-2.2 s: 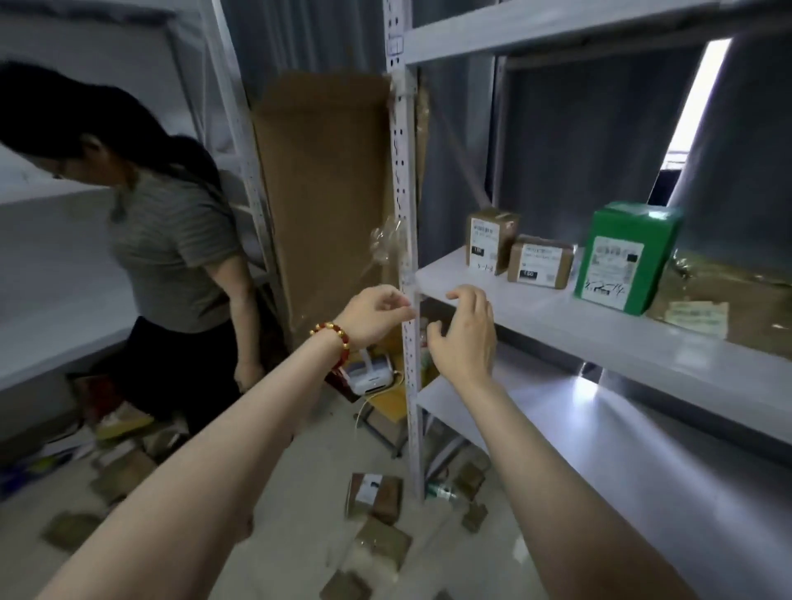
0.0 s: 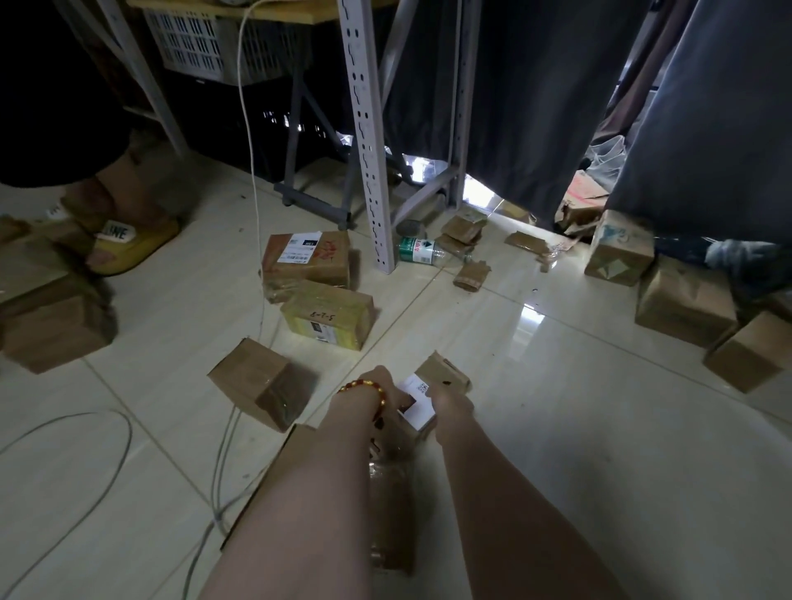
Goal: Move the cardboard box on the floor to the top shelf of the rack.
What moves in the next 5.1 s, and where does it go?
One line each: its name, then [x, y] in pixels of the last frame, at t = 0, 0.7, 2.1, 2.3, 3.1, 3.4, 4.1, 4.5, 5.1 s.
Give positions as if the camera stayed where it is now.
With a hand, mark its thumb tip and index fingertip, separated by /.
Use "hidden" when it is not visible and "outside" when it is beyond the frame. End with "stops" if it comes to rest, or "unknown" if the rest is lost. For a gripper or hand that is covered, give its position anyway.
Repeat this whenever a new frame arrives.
long flat taped cardboard box: [421, 398] [414, 399] [438, 364] [441, 317] outside outside hidden hidden hidden
left hand: [407, 396]/[381, 380] [397, 378]/[376, 378] [371, 347]/[352, 339] [391, 309]/[375, 320] [616, 10]/[557, 14] outside unknown
right hand: [422, 392]/[435, 403] [418, 407]/[447, 382] [420, 350]/[470, 353] [425, 311]/[468, 313] outside/[640, 29] outside unknown

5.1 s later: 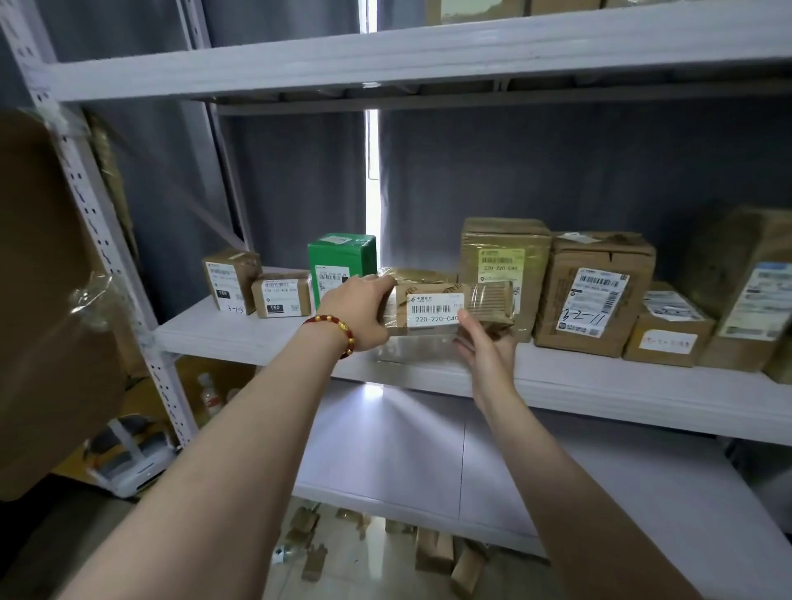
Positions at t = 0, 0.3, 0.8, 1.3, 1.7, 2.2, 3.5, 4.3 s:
long flat taped cardboard box: [448, 307] [390, 287] [254, 131] outside [326, 10] [348, 22] [343, 19] [339, 18]
left hand: [380, 323]/[391, 295] [335, 299]/[343, 269] [197, 167]/[179, 115] outside [271, 20]/[272, 5] [312, 32]/[312, 10] [298, 22]/outside [306, 11]/[294, 21]
right hand: [455, 310]/[480, 311] [423, 275]/[440, 280] [305, 111]/[333, 116] outside [376, 14]/outside outside outside outside

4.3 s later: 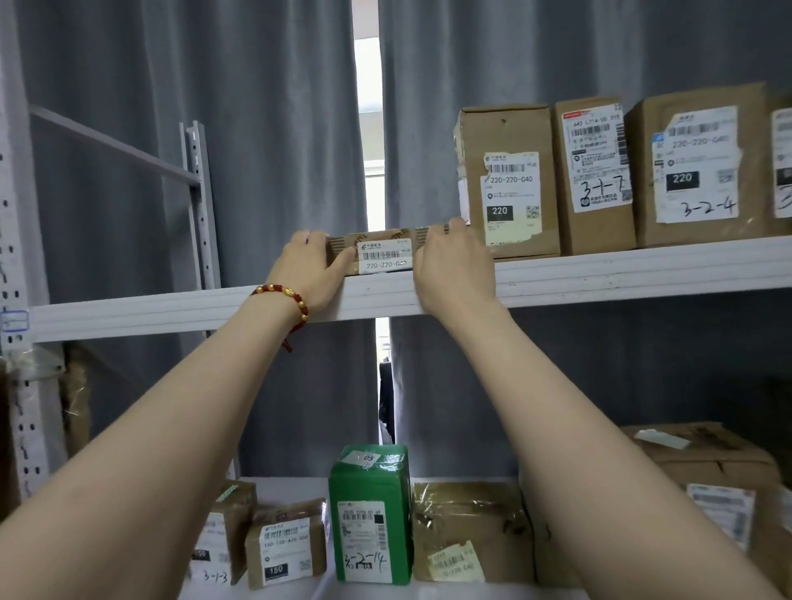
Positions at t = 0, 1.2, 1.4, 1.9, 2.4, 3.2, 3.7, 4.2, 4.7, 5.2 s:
left hand: [350, 247]/[332, 251] outside outside outside outside outside outside outside outside outside
right hand: [434, 237]/[438, 235] outside outside outside outside outside outside outside outside outside

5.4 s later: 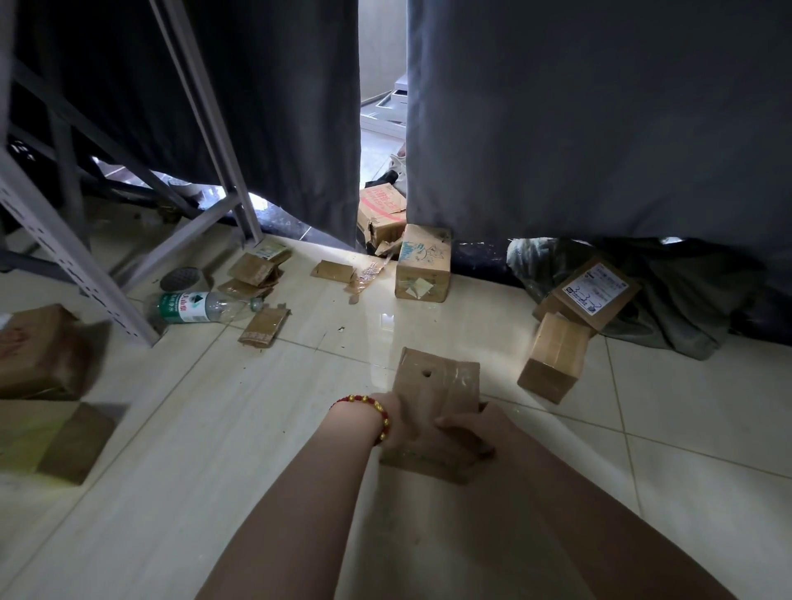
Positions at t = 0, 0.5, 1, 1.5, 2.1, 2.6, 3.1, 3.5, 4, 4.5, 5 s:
cardboard box labeled 3-1-6: [433, 412] [417, 369] [341, 326] outside hidden hidden hidden hidden hidden hidden hidden
left hand: [392, 433]/[382, 423] [414, 365]/[377, 379] [296, 299]/[294, 330] outside unknown
right hand: [436, 420]/[455, 416] [428, 363]/[444, 364] [336, 343]/[386, 299] outside/[21, 117] unknown

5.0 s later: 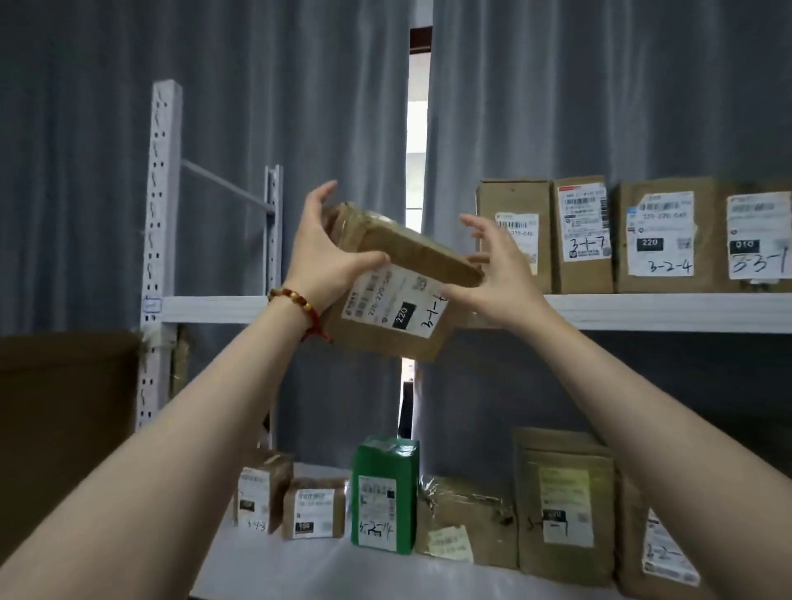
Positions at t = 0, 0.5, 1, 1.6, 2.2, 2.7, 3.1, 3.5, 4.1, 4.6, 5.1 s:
long flat taped cardboard box: [440, 282] [440, 282] [440, 282] [440, 282] [440, 282] [440, 282] [440, 282] [440, 282] [404, 281] [409, 283] [411, 283]
cardboard box labeled 3-1-6: [398, 285] [391, 240] [390, 246] [370, 237] [366, 237] [351, 238] [338, 240] [322, 243] [329, 253] stops
left hand: [389, 255]/[338, 182] [416, 211]/[411, 151] [427, 210]/[414, 182] [423, 217]/[397, 195] [414, 219]/[394, 198] [399, 222]/[379, 200] [391, 225]/[365, 203] [371, 228]/[348, 209] [379, 232]/[358, 213] [359, 224]/[350, 213] [369, 217]/[355, 215]
right hand: [437, 285]/[460, 215] [423, 262]/[437, 233] [387, 238]/[410, 220] [384, 244]/[404, 248] [381, 249]/[413, 248] [383, 249]/[413, 267] [393, 252]/[413, 270] [394, 258]/[413, 271] [396, 262]/[405, 265] [394, 287]/[407, 279] [387, 280]/[406, 270]

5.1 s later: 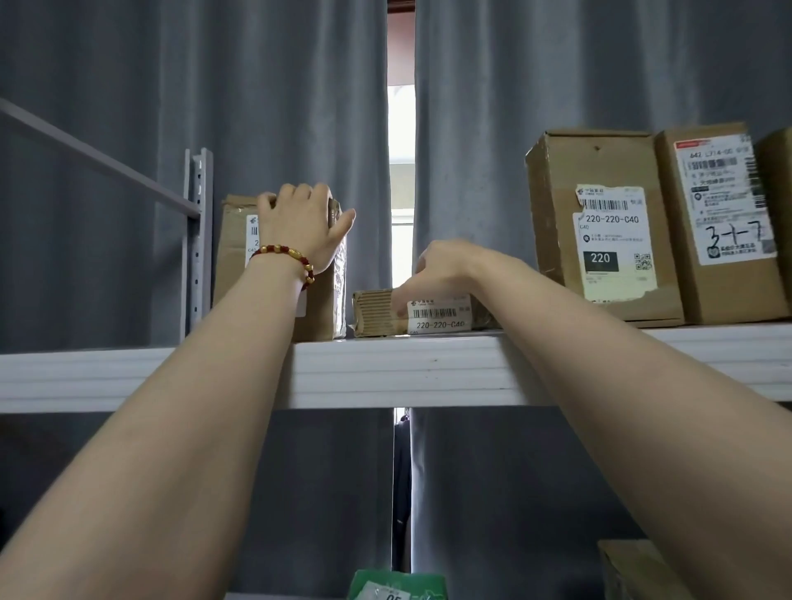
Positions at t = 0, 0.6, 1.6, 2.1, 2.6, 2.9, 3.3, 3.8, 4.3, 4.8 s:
long flat taped cardboard box: [437, 312] [434, 312] [438, 308] [480, 304] [480, 304] [480, 304] [480, 304] hidden hidden hidden
left hand: [348, 203]/[322, 203] [352, 210]/[321, 203] [360, 227]/[279, 179] [412, 288]/[390, 260] [556, 453]/[503, 392] outside/[547, 579] unknown
right hand: [388, 308]/[414, 290] [384, 296]/[423, 282] [367, 283]/[396, 272] [439, 351]/[457, 362] [614, 583]/outside outside outside unknown

